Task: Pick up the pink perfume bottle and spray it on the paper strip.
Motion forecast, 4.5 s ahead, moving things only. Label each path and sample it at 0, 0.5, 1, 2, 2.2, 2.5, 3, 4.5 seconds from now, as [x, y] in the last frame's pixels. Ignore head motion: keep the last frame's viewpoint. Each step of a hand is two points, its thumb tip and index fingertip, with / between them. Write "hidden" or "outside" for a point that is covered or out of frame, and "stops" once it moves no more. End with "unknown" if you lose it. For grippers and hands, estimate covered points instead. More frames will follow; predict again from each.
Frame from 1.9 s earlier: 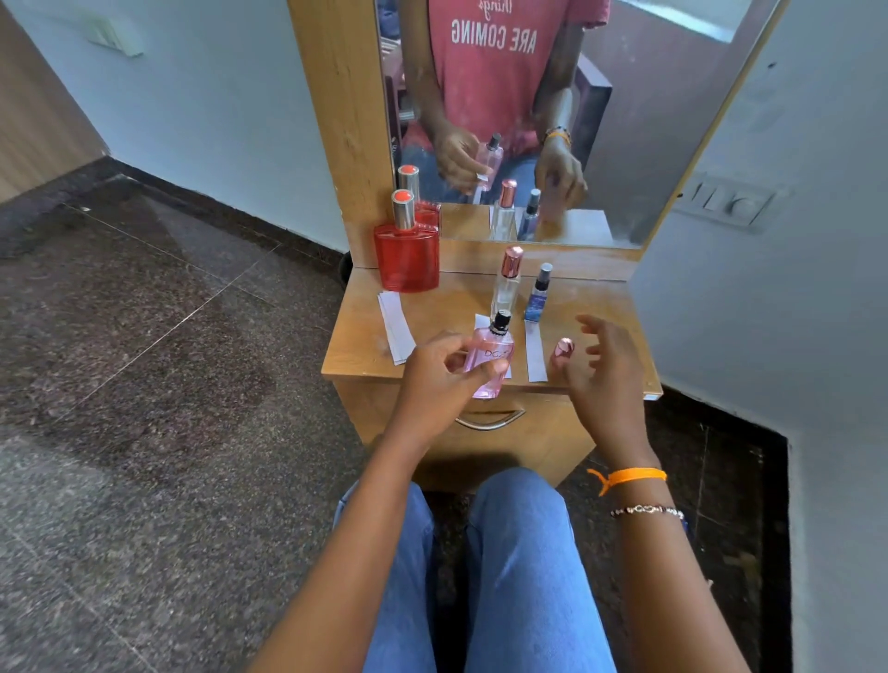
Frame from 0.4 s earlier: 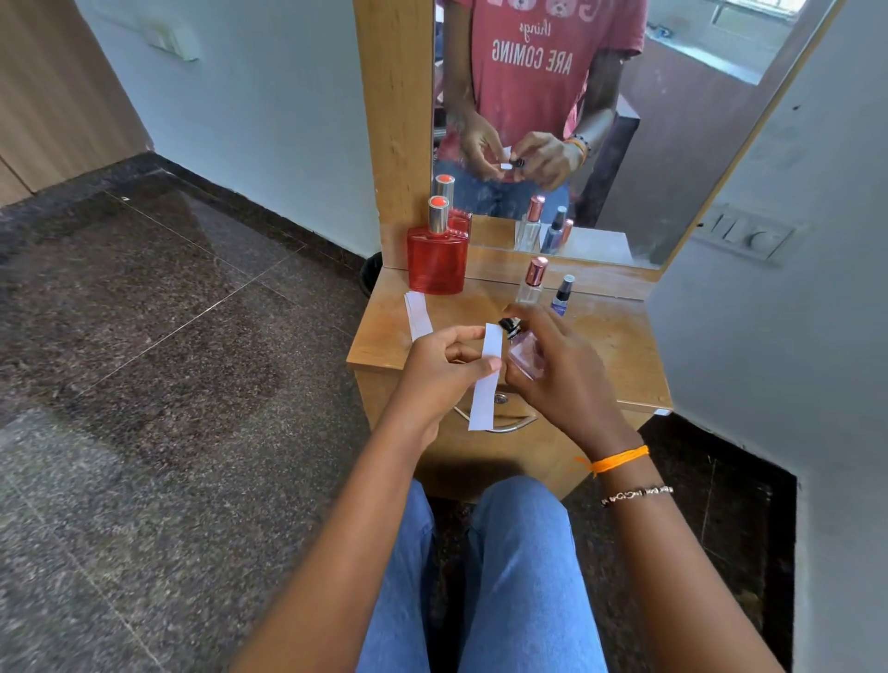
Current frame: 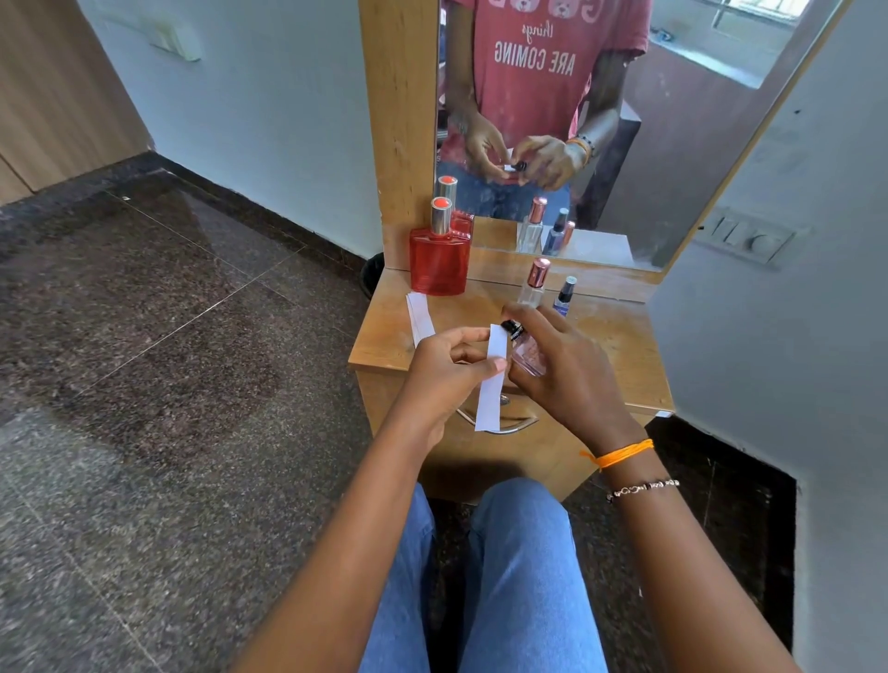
pink perfume bottle: [526, 352] [529, 347] [540, 365] [528, 370] [532, 368] [552, 353] [536, 374] [518, 366]
metallic pink bottle cap: [582, 358] [582, 358] [582, 358] [582, 358] [582, 358] hidden hidden [540, 329]
white paper strip: [491, 379] [489, 380] [488, 359] [493, 336] [493, 335] [486, 335] stops
left hand: [503, 360]/[496, 329] [497, 357]/[488, 330] [503, 337]/[488, 312] [496, 326]/[495, 317] [498, 318]/[496, 310] [495, 315]/[508, 310] [530, 369]/[531, 354] [508, 359]/[517, 332]
right hand: [497, 361]/[500, 308] [501, 353]/[512, 302] [516, 371]/[525, 324] [508, 380]/[515, 326] [507, 376]/[521, 326] [527, 342]/[547, 314] [556, 338]/[536, 316] [532, 334]/[547, 315]

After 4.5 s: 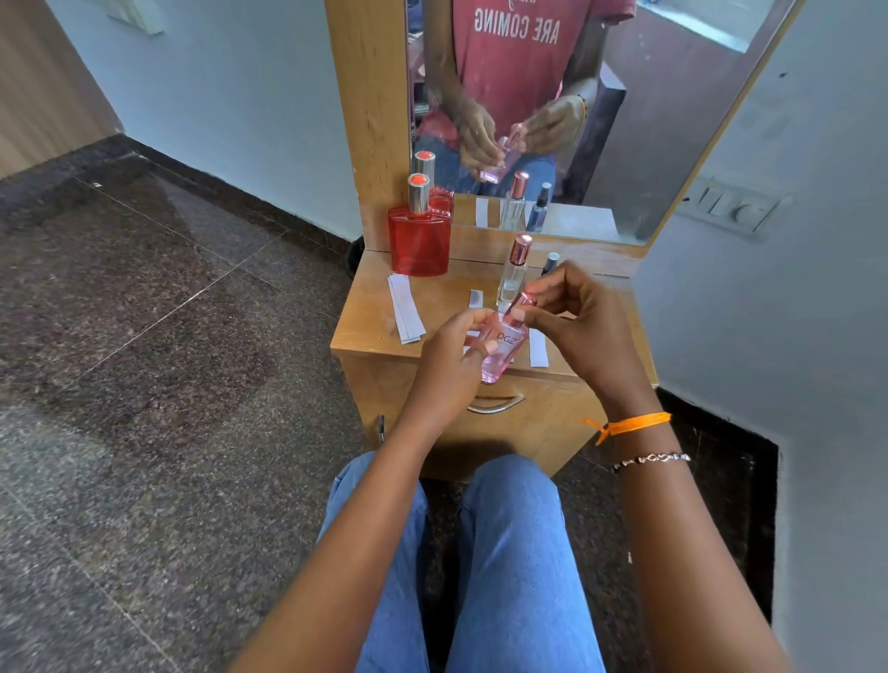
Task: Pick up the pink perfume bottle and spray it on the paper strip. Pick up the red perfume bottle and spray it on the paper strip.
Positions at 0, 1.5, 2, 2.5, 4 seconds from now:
pink perfume bottle: [501, 346] [477, 274] stops
metallic pink bottle cap: [522, 307] [482, 246] stops
left hand: [491, 339]/[500, 311] [464, 347]/[470, 332] [405, 331]/[412, 314] [413, 334]/[408, 309] [401, 289]/[389, 274]
right hand: [514, 312]/[528, 293] [488, 259]/[480, 238] [427, 281]/[411, 279] [414, 300]/[405, 290] [432, 232]/[433, 186]

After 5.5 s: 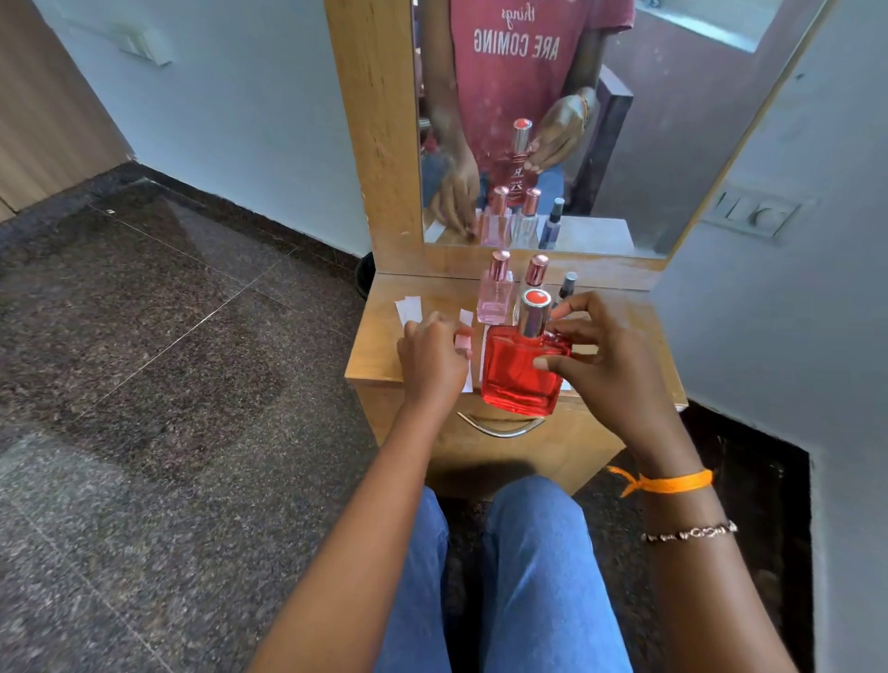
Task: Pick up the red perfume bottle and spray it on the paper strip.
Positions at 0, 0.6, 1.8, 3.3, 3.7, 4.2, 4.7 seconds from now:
white paper strip: [466, 350] hidden hidden [469, 327] [468, 336] [467, 345] [466, 353]
red perfume bottle: [523, 370] [506, 381] [507, 379] [515, 391] [516, 387] [521, 385] [527, 395]
silver cap with red top: [534, 311] [520, 315] [522, 315] [568, 295] [596, 357] stops
left hand: [460, 346]/[467, 329] [519, 343]/[516, 322] [521, 348]/[513, 320] [521, 362]/[520, 336] [533, 364]/[513, 317] [535, 346]/[513, 305] [471, 328]/[456, 311]
right hand: [533, 365]/[552, 318] [518, 367]/[539, 325] [512, 330]/[515, 295] [564, 293]/[546, 256] [589, 364]/[592, 334] [524, 383]/[541, 317] [517, 397]/[542, 317]

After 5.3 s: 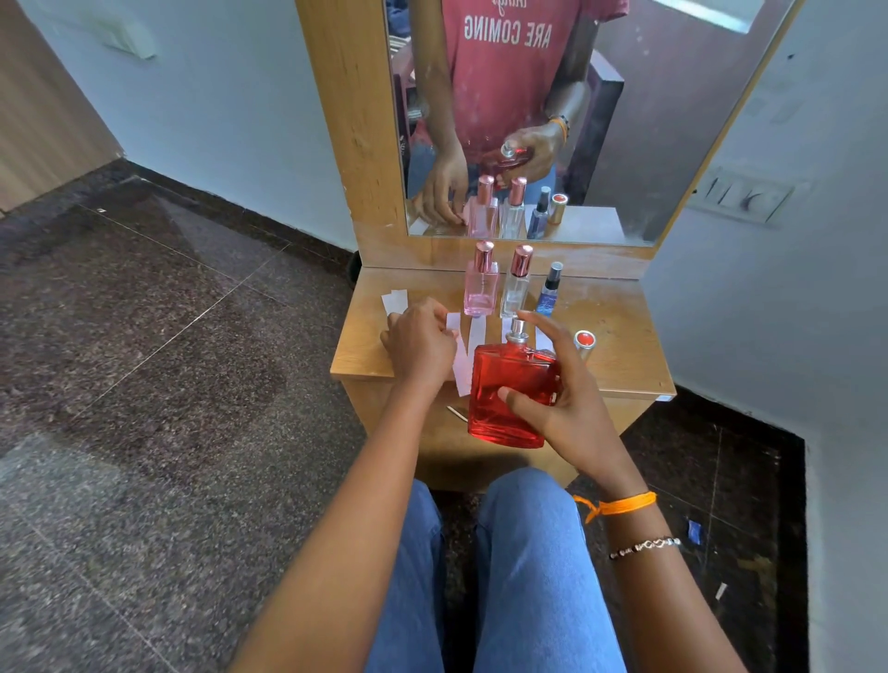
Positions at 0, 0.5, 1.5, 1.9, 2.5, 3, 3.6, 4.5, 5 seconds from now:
white paper strip: [458, 354] [482, 365] [465, 368] [473, 369] [442, 350] [449, 338] [441, 322] stops
red perfume bottle: [512, 395] [530, 396] [526, 358] [527, 357] [520, 393] [501, 392] [515, 372] [506, 377] [503, 388]
silver cap with red top: [583, 346] [583, 346] [583, 346] [583, 346] [583, 346] [583, 346] [583, 346] [557, 291] [528, 328]
left hand: [447, 325]/[445, 314] [483, 331]/[470, 313] [472, 328]/[454, 294] [480, 332]/[456, 298] [441, 327]/[428, 308] [442, 317]/[434, 295] [483, 325]/[497, 318] [506, 376]/[500, 338] [508, 387]/[504, 338]
right hand: [502, 391]/[519, 315] [498, 373]/[534, 308] [497, 365]/[492, 289] [500, 366]/[495, 294] [486, 393]/[492, 319] [467, 393]/[478, 321] [493, 347]/[524, 290] [555, 298]/[563, 271] [528, 331]/[512, 293]

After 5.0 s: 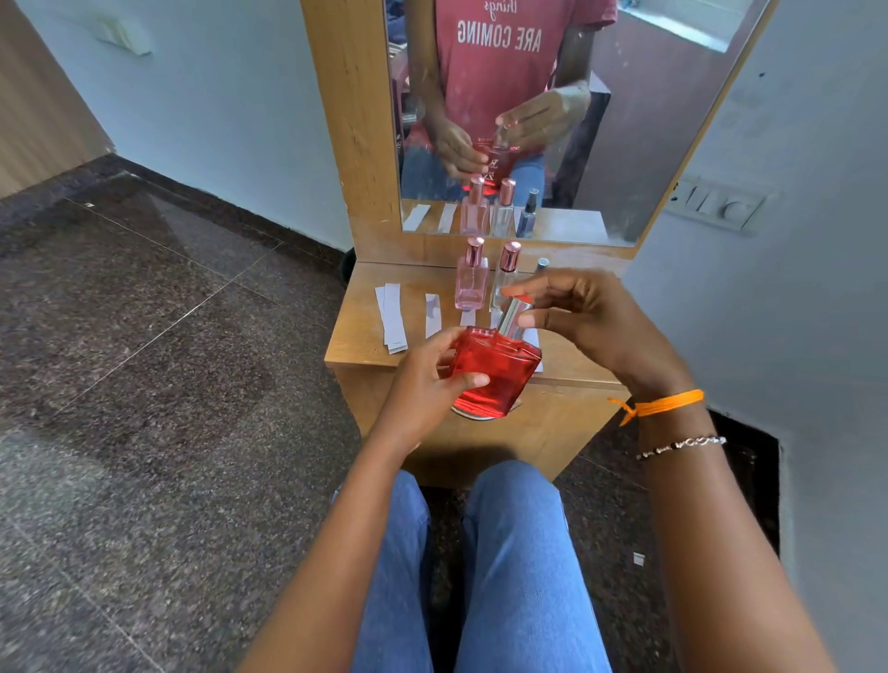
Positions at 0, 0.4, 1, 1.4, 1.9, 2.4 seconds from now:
red perfume bottle: [491, 373] [486, 373] [451, 309] [425, 265] [418, 269] [418, 272]
silver cap with red top: [515, 315] [507, 312] [468, 249] [436, 213] [416, 223] [418, 225]
left hand: [496, 372]/[493, 326] [486, 371]/[484, 331] [443, 316]/[422, 281] [425, 345]/[411, 314] [391, 340]/[384, 316] [434, 343]/[436, 327]
right hand: [515, 320]/[501, 283] [496, 313]/[498, 286] [457, 300]/[455, 274] [433, 252]/[442, 231] [427, 258]/[433, 240] [423, 259]/[433, 238]

